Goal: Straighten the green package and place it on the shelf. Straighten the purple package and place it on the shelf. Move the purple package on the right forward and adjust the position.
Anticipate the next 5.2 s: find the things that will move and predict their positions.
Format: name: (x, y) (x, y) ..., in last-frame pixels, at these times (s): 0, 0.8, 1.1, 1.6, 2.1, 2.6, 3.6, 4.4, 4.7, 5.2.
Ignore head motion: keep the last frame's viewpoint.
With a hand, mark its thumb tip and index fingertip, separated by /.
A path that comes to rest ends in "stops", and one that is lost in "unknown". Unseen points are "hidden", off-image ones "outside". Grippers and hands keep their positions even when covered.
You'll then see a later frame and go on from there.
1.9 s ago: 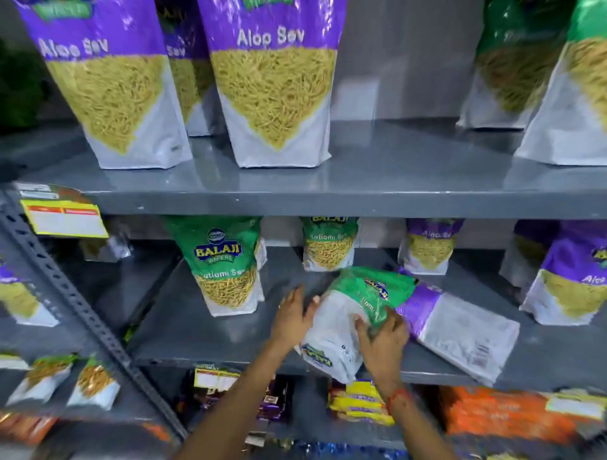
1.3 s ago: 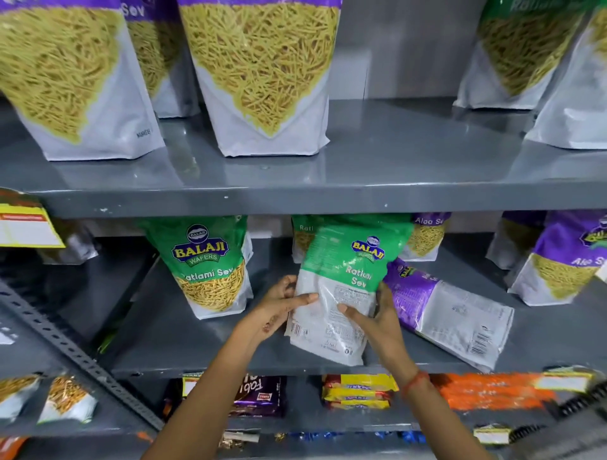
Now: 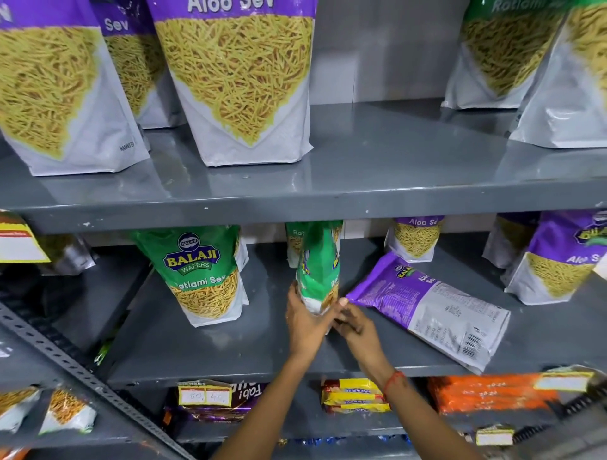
purple Balaji Aloo Sev pouch: (432, 310) (432, 310) (432, 310) (432, 310) (432, 309) (440, 270) (439, 266) (430, 265) (432, 264) (450, 252)
left hand: (345, 302)/(302, 283) (298, 285)/(298, 279) (289, 289)/(275, 274) (396, 312)/(360, 282) (444, 316)/(440, 335) (454, 288)/(434, 271) (479, 294)/(434, 283) (421, 281)/(420, 273) (418, 279)/(418, 269) (538, 294)/(490, 264)
right hand: (338, 328)/(332, 306) (331, 310)/(342, 275) (332, 308)/(345, 277) (413, 298)/(414, 270) (453, 298)/(450, 300) (477, 274)/(477, 266) (461, 303)/(458, 287) (459, 293)/(456, 257) (452, 302)/(460, 273) (553, 267)/(552, 256)

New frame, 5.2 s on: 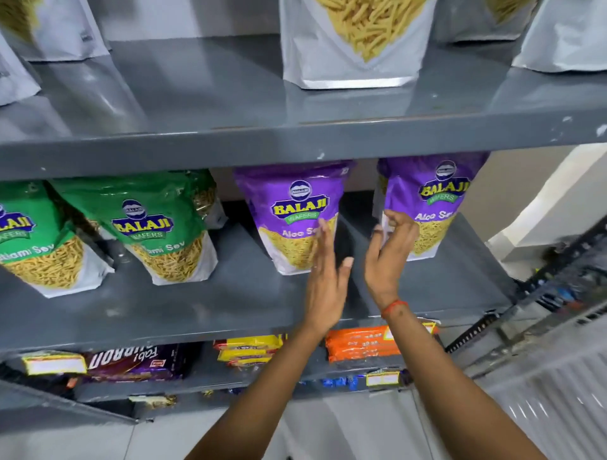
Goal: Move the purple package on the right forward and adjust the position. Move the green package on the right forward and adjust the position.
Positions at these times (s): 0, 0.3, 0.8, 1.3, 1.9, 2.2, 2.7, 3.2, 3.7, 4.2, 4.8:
green Balaji Ratlami Sev pouch: (152, 230) (152, 230) (152, 230) (152, 230) (152, 230) (152, 230) (152, 230) (152, 230) (166, 245) (157, 262) (128, 269)
purple Balaji Aloo Sev pouch: (295, 215) (295, 215) (295, 215) (295, 215) (299, 211) (303, 238) (306, 257) stops
purple Balaji Aloo Sev pouch: (429, 201) (426, 200) (451, 232) (465, 240) stops
left hand: (351, 254)/(322, 224) (409, 252)/(371, 219) (437, 294)/(417, 270) (455, 268)/(398, 229) (295, 265)/(279, 243) (299, 295)/(281, 269) (290, 308)/(244, 270) (131, 265)/(93, 259) (153, 301)/(149, 281) (143, 326)/(141, 301) (58, 316)/(32, 272)
right hand: (381, 226)/(386, 214) (428, 230)/(454, 213) (452, 287)/(463, 253) (523, 260)/(549, 232) (310, 239)/(319, 228) (315, 266)/(326, 254) (336, 277)/(362, 258) (160, 250)/(196, 226) (164, 276)/(183, 260) (147, 301)/(175, 281) (105, 290)/(149, 262)

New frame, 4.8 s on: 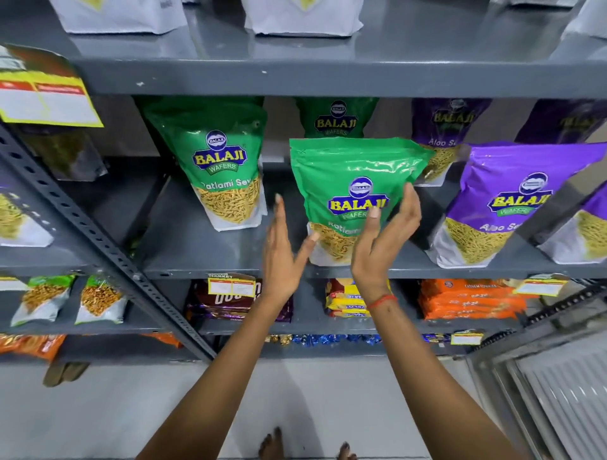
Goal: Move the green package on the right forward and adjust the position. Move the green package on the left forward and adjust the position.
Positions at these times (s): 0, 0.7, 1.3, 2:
green Balaji Ratlami Sev pouch: (218, 163) (226, 167) (212, 194) (209, 196)
left hand: (318, 230)/(278, 195) (223, 216)/(218, 208) (206, 253)/(201, 239) (207, 256)/(199, 240)
right hand: (379, 207)/(405, 189) (225, 200)/(261, 184) (217, 248)/(245, 230) (216, 251)/(243, 230)

